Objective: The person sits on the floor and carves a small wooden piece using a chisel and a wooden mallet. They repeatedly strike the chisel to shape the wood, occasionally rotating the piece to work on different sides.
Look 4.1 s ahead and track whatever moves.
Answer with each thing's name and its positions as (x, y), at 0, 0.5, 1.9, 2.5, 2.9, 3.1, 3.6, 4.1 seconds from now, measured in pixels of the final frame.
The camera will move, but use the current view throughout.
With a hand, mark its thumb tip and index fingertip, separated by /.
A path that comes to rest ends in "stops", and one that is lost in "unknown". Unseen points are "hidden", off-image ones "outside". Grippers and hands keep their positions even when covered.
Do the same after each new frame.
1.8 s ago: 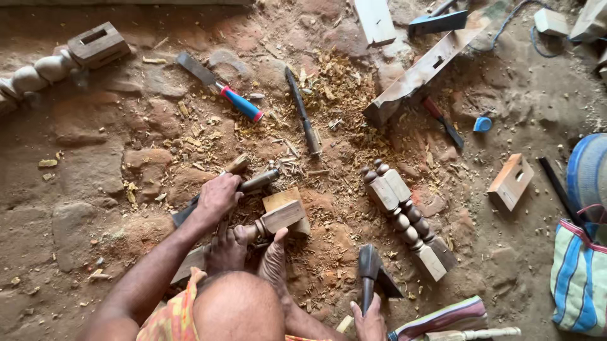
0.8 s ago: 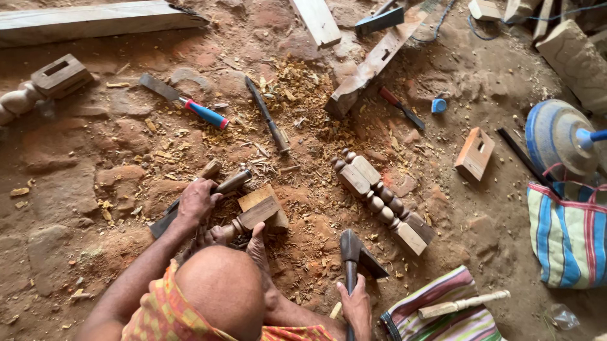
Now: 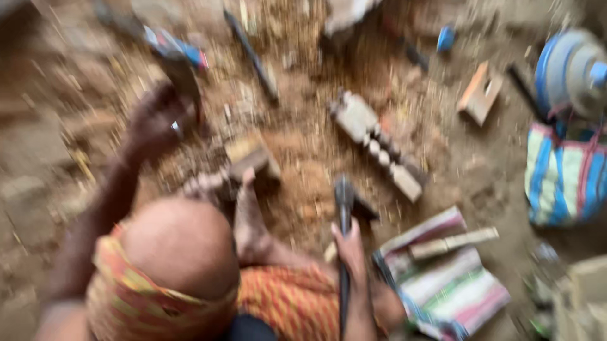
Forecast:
wide chisel with orange-marked blade: (175, 71) (205, 107) (187, 154) (194, 166) (197, 169) (193, 170) (215, 160) (244, 124)
long-handled iron adze hammer: (344, 237) (358, 241) (366, 240) (370, 241) (371, 245) stops
left hand: (192, 108)/(191, 90) (228, 102)/(214, 87) (240, 152)/(234, 158) (246, 163)/(241, 167) (248, 167)/(238, 172) (247, 166)/(239, 170) (249, 151)/(244, 149) (291, 138)/(274, 129)
right hand: (331, 222)/(343, 215) (345, 233)/(356, 225) (352, 232)/(360, 229) (356, 235)/(364, 231) (358, 238)/(366, 233) stops

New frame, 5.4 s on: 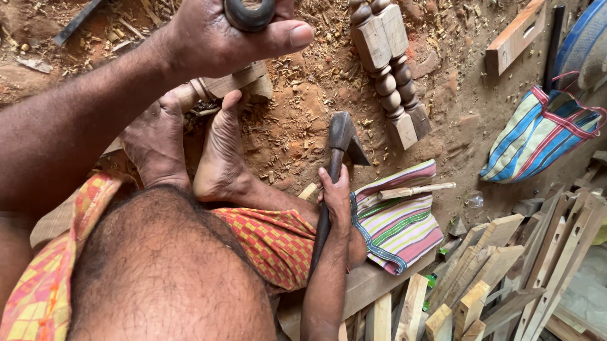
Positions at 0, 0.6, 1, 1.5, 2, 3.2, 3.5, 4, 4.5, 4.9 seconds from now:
wide chisel with orange-marked blade: (249, 13) (251, 19) (281, 24) (270, 28) (293, 43) (308, 70) (294, 80) (296, 90) (296, 83) (307, 72)
long-handled iron adze hammer: (333, 178) (334, 177) (335, 177) (336, 176) (334, 187) (420, 211) (428, 218) (531, 225) (428, 210) (423, 220)
left hand: (303, 40)/(286, 36) (306, 45)/(286, 39) (326, 53)/(310, 36) (314, 52)/(298, 47) (334, 77)/(312, 65) (332, 91)/(308, 83) (322, 97)/(296, 93) (321, 108)/(302, 102) (321, 97)/(296, 93) (331, 93)/(307, 86)
right hand: (320, 168)/(328, 166) (321, 168)/(329, 166) (322, 168)/(331, 164) (322, 168)/(332, 164) (329, 161)/(325, 157) (369, 179)/(379, 191) (381, 188)/(401, 194) (444, 153)/(452, 157) (375, 182)/(394, 185) (382, 190)/(401, 196)

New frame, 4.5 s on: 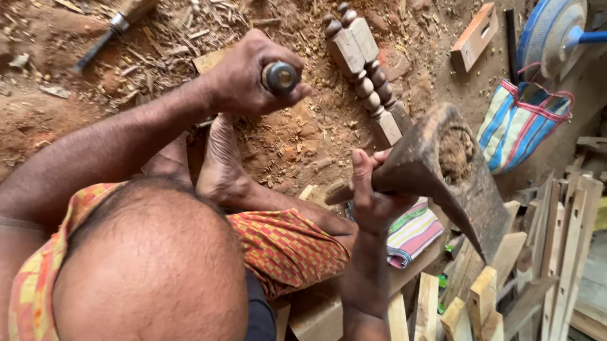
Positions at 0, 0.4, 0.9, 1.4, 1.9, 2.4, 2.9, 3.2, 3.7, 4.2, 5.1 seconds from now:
wide chisel with orange-marked blade: (280, 78) (288, 68) (273, 68) (259, 78) (217, 66) (236, 36) (254, 20) (250, 22) (246, 29) (268, 62) (261, 64)
long-handled iron adze hammer: (408, 172) (405, 181) (396, 175) (351, 113) (371, 176) (385, 189) (383, 185) (381, 187) (381, 185) (467, 146) (433, 140)
left hand: (302, 85)/(281, 86) (310, 81)/(290, 80) (298, 82)/(277, 82) (291, 93)/(284, 87) (259, 80)/(237, 84) (279, 45)/(253, 56) (291, 33)/(270, 40) (288, 33)/(274, 39) (283, 38)/(266, 46) (300, 68)/(278, 72) (291, 71)/(271, 77)
right hand: (359, 156)/(376, 155) (366, 161)/(383, 163) (357, 156)/(376, 155) (346, 141)/(360, 135) (359, 156)/(367, 155) (380, 166)/(381, 167) (374, 160)/(378, 160) (370, 162)/(376, 162) (367, 161)/(374, 160) (392, 108)/(400, 108) (382, 117)/(389, 123)

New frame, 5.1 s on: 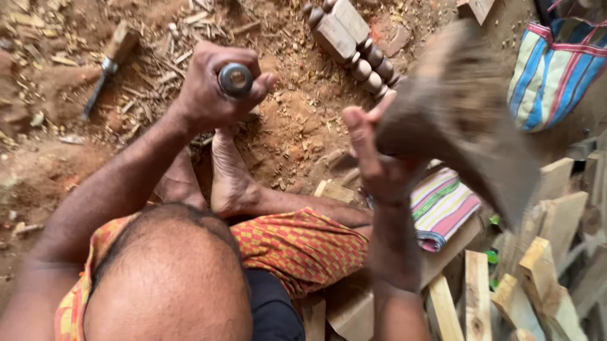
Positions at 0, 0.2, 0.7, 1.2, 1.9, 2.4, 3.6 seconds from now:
wide chisel with orange-marked blade: (234, 81) (227, 79) (206, 76) (88, 99) (48, 214) (70, 218) (127, 179)
long-handled iron adze hammer: (422, 128) (332, 106) (367, 159) (377, 119) (391, 156) stops
long turned wooden leg with square end: (190, 121) (190, 121) (190, 121) (190, 121) (190, 121) (198, 122) (199, 91)
left hand: (264, 81)/(248, 90) (264, 91)/(255, 86) (245, 73)/(227, 86) (191, 98)/(180, 99) (121, 163)/(116, 146) (128, 173)/(123, 149) (132, 175)/(113, 159)
right hand: (356, 115)/(366, 119) (326, 121)/(329, 125) (334, 141)/(344, 136) (359, 146)/(369, 123) (297, 114)/(305, 91) (245, 115)/(238, 63) (251, 120)/(270, 77)

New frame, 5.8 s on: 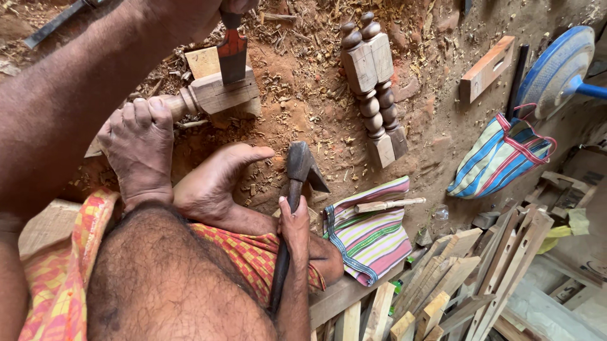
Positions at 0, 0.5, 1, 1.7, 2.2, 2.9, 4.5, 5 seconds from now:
wide chisel with orange-marked blade: hidden hidden hidden hidden (311, 16) (297, 11) hidden (245, 39)
long-handled iron adze hammer: (292, 204) (292, 202) (292, 207) (404, 94) (445, 217) (562, 205) (375, 218) (375, 203)
right hand: (282, 198)/(286, 202) (282, 198)/(285, 203) (282, 191)/(282, 189) (407, 111)/(422, 100) (402, 175)/(435, 183) outside (381, 205)/(380, 199) (374, 182)/(380, 178)

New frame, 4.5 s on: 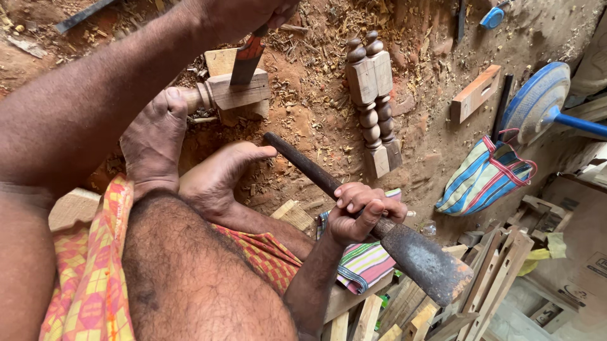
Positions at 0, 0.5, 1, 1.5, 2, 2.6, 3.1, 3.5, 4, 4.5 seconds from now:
wide chisel with orange-marked blade: hidden (265, 43) (297, 41) (290, 36) (191, 26) (256, 46) (257, 50) (266, 25) (273, 24) (265, 28)
long-handled iron adze hammer: (375, 220) (378, 202) (416, 80) (377, 203) (380, 232) (379, 230) (379, 218) (507, 169) (427, 179) (410, 190)
right hand: (380, 208)/(379, 203) (377, 185)/(381, 182) (398, 123)/(417, 110) (379, 185)/(392, 188) (384, 219)/(388, 217) (386, 217)/(390, 218) (381, 205)/(385, 201) (461, 141)/(480, 129) (373, 165)/(399, 159) (365, 169)/(379, 172)

